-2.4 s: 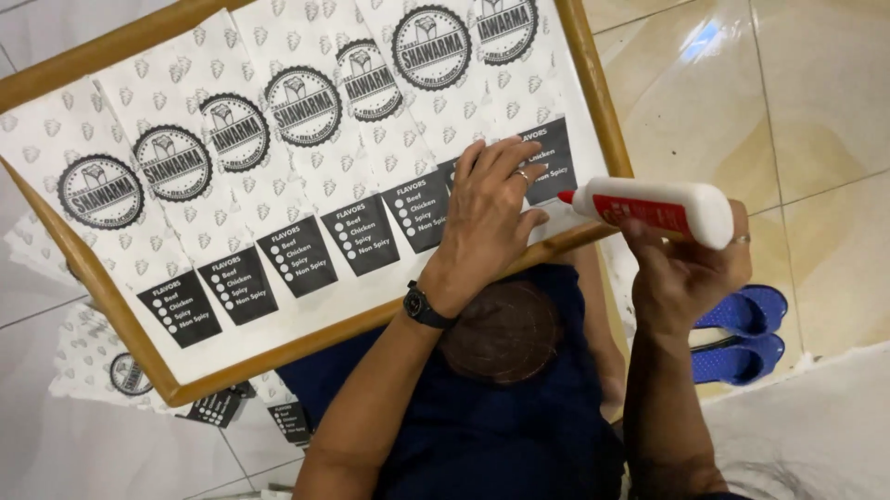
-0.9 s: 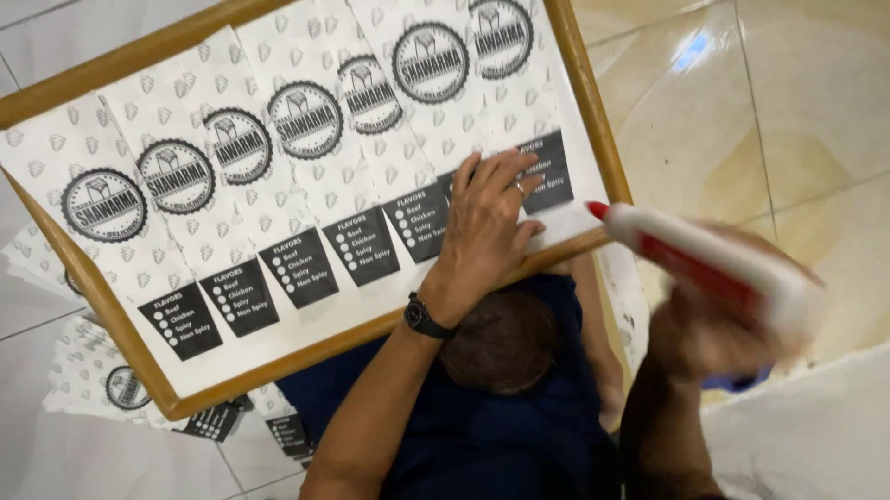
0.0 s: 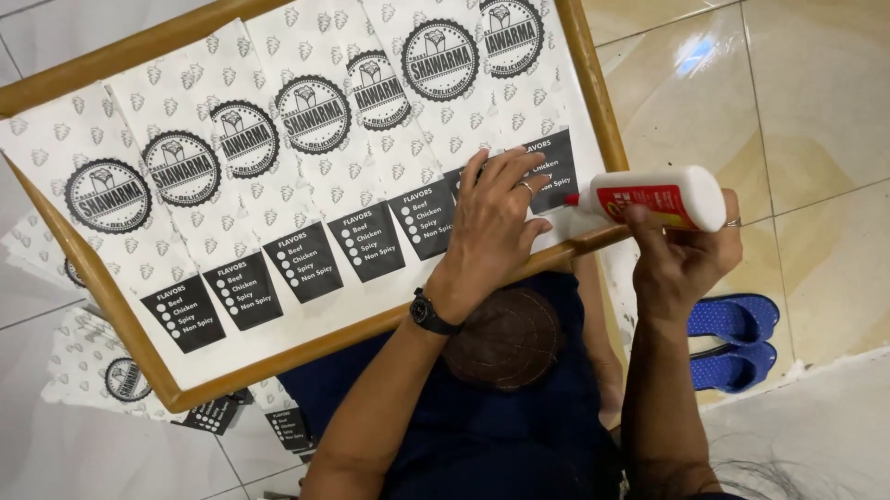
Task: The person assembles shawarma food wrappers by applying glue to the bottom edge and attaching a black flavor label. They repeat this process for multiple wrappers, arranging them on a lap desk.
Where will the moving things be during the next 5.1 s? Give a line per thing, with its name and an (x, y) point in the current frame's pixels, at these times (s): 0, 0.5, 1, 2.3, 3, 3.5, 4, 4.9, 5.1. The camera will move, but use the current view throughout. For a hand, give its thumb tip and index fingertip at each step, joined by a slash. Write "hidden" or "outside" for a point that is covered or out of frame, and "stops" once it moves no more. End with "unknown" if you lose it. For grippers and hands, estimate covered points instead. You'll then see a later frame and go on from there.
white glue bottle with red cap: (651, 199) (643, 204) (619, 212) (696, 202) (582, 213) (582, 216) (598, 219) (606, 211) (607, 221)
left hand: (543, 227)/(543, 185) (543, 227)/(543, 184) (553, 224)/(546, 181) (506, 188)/(544, 176) (488, 240)/(480, 213) (486, 256)/(480, 214) (486, 229)/(482, 210) (451, 214)/(480, 217) (420, 218)/(452, 204)
right hand: (636, 209)/(680, 198) (629, 210)/(673, 204) (612, 215)/(649, 210) (680, 201)/(723, 204) (579, 223)/(615, 205) (574, 225)/(608, 212) (585, 226)/(622, 217) (600, 215)/(635, 202) (599, 229)/(635, 217)

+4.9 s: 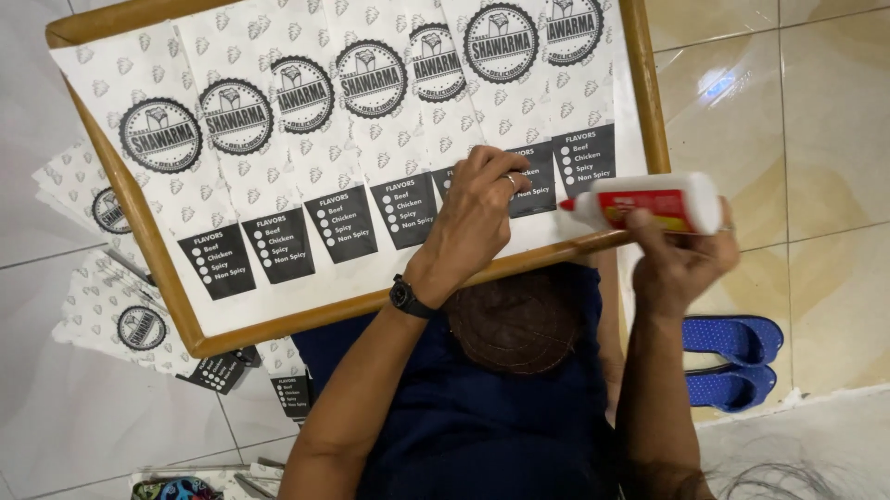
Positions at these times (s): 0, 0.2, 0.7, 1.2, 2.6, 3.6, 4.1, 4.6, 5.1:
white glue bottle with red cap: (645, 206) (650, 212) (532, 218) (526, 221) (590, 216) (476, 226) (496, 225) (500, 221) (521, 219)
left hand: (495, 190)/(523, 197) (465, 192)/(498, 180) (469, 245)/(466, 206) (469, 246)/(465, 204) (432, 205)/(447, 197) (407, 266)/(406, 231) (405, 241)/(405, 230) (376, 233)/(406, 234) (362, 233)/(387, 223)
right hand: (639, 208)/(675, 200) (642, 219)/(678, 211) (522, 232)/(549, 217) (519, 233)/(548, 218) (574, 225)/(604, 213) (462, 242)/(488, 227) (484, 238)/(516, 218) (488, 234)/(515, 216) (509, 225)/(543, 198)

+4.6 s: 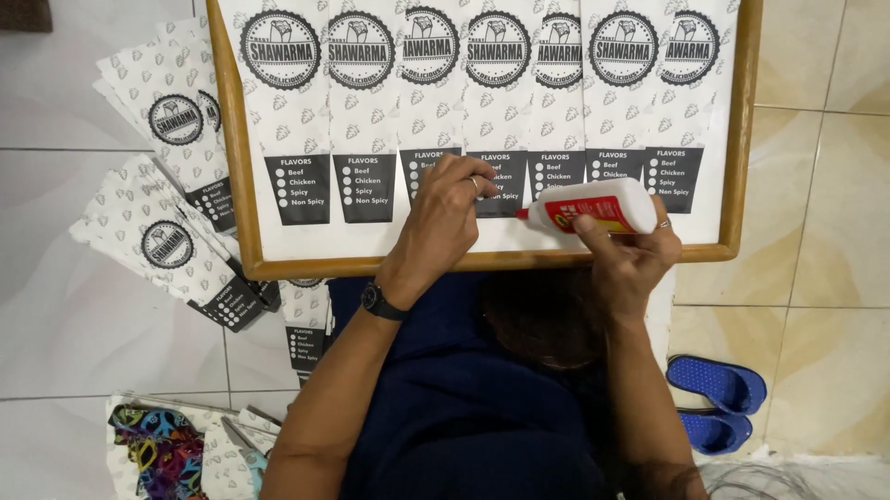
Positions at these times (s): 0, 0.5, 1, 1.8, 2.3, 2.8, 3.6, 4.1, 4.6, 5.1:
white glue bottle with red cap: (590, 208) (615, 209) (498, 197) (519, 192) (487, 198) (518, 186) (450, 192) (469, 189) (440, 197) (419, 186)
left hand: (465, 195)/(493, 202) (459, 188)/(487, 184) (423, 229)/(425, 203) (424, 223)/(425, 202) (401, 202)/(423, 206) (354, 205)/(360, 200) (349, 236)/(354, 205) (351, 223)/(354, 206) (326, 215)/(357, 210) (289, 218)/(289, 206)
right hand: (576, 218)/(605, 206) (600, 213)/(638, 195) (482, 216)/(507, 198) (497, 210)/(523, 190) (468, 217)/(494, 195) (496, 201)/(525, 176) (421, 215)/(441, 194) (432, 208)/(455, 188) (404, 221)/(427, 198) (390, 208)/(412, 179)

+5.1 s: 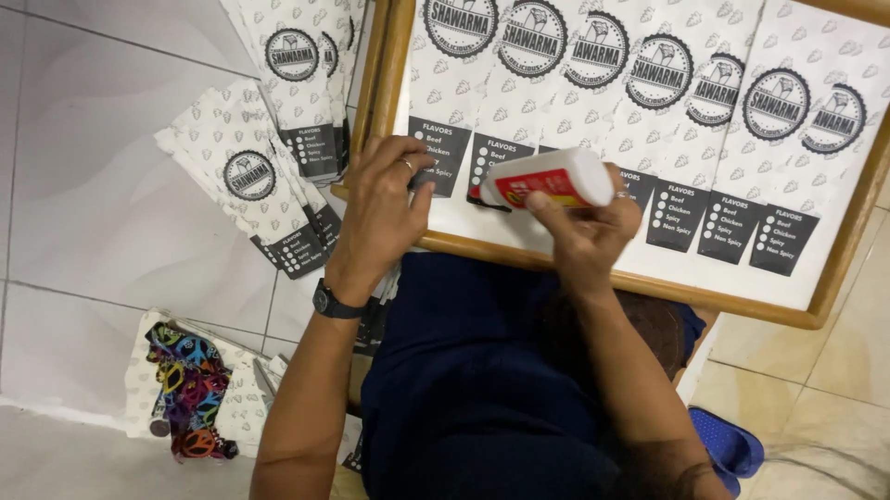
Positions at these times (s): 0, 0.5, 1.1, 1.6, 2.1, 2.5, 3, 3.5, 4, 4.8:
white glue bottle with red cap: (544, 182) (476, 169) (477, 172) (597, 173) (592, 351) (548, 326) stops
shawarma paper wrapper: (814, 162) (814, 162) (814, 162) (814, 162) (814, 162) (814, 162) (829, 169) (834, 175) (851, 175) (889, 180)
left hand: (426, 181)/(433, 168) (414, 202)/(430, 167) (409, 182)/(430, 169) (402, 173)/(437, 168) (514, 174)/(543, 171) (743, 270)/(764, 264) (757, 270)/(771, 261) (782, 261)/(768, 264) (775, 261)/(783, 259) (773, 268)/(786, 262)
right hand: (536, 197)/(567, 174) (460, 188)/(486, 165) (456, 191)/(484, 168) (595, 192)/(615, 178) (622, 350)/(627, 325) (793, 306)/(803, 300) (828, 278)/(829, 273) (816, 270)/(812, 271) (789, 261)/(826, 251) (838, 266)/(845, 252)

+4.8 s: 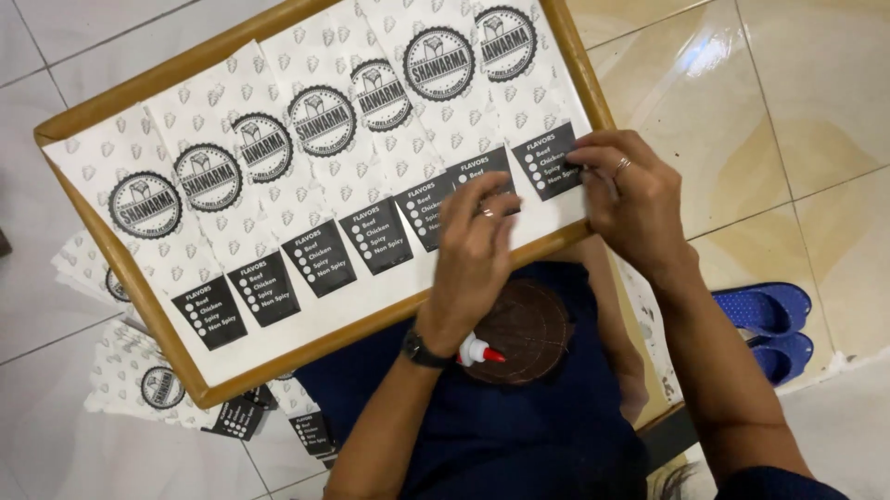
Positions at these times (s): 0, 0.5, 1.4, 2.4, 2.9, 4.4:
shawarma paper wrapper: (453, 107) (454, 116) (457, 114) (486, 94) stops
left hand: (519, 215)/(520, 205) (487, 229)/(485, 222) (486, 220)/(481, 223) (435, 248)/(431, 236) (429, 251)/(426, 247) (445, 235)/(419, 225)
right hand: (578, 168)/(563, 159) (516, 209)/(515, 205) (503, 204)/(517, 196) (525, 186)/(515, 184) (458, 229)/(455, 232) (455, 222)/(450, 216)

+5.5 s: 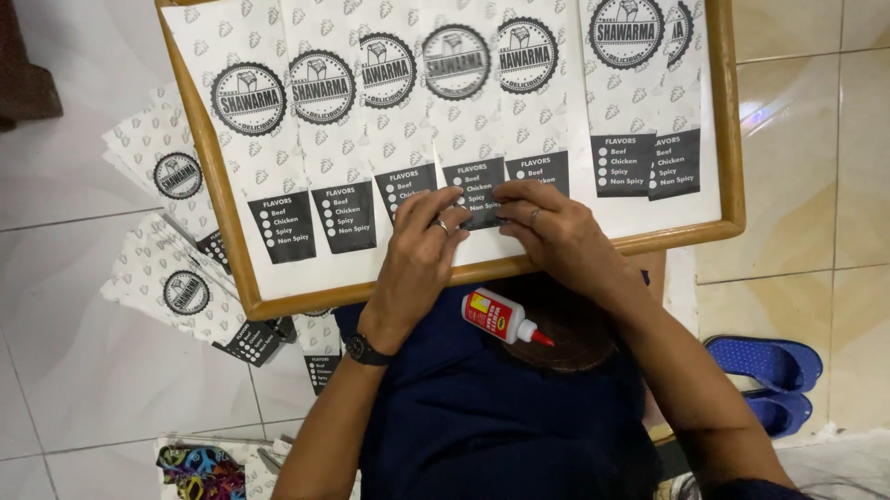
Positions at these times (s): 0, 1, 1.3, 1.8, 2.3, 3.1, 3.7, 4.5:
shawarma paper wrapper: (466, 111) (468, 115) (468, 113) (467, 116) (462, 115) (494, 107) stops
shawarma paper wrapper: (395, 121) (395, 121) (395, 121) (395, 121) (395, 121) (410, 124) stops
left hand: (465, 229)/(469, 215) (466, 220)/(463, 227) (462, 221)/(458, 219) (469, 215)/(459, 199) (451, 223)/(459, 209) (406, 242)/(406, 231) (408, 244)/(404, 239) (410, 231)/(402, 238)
right hand: (502, 216)/(496, 212) (501, 213)/(507, 217) (488, 210)/(492, 197) (501, 209)/(494, 197) (502, 210)/(491, 197) (442, 229)/(432, 225) (439, 235)/(434, 233) (445, 222)/(450, 233)

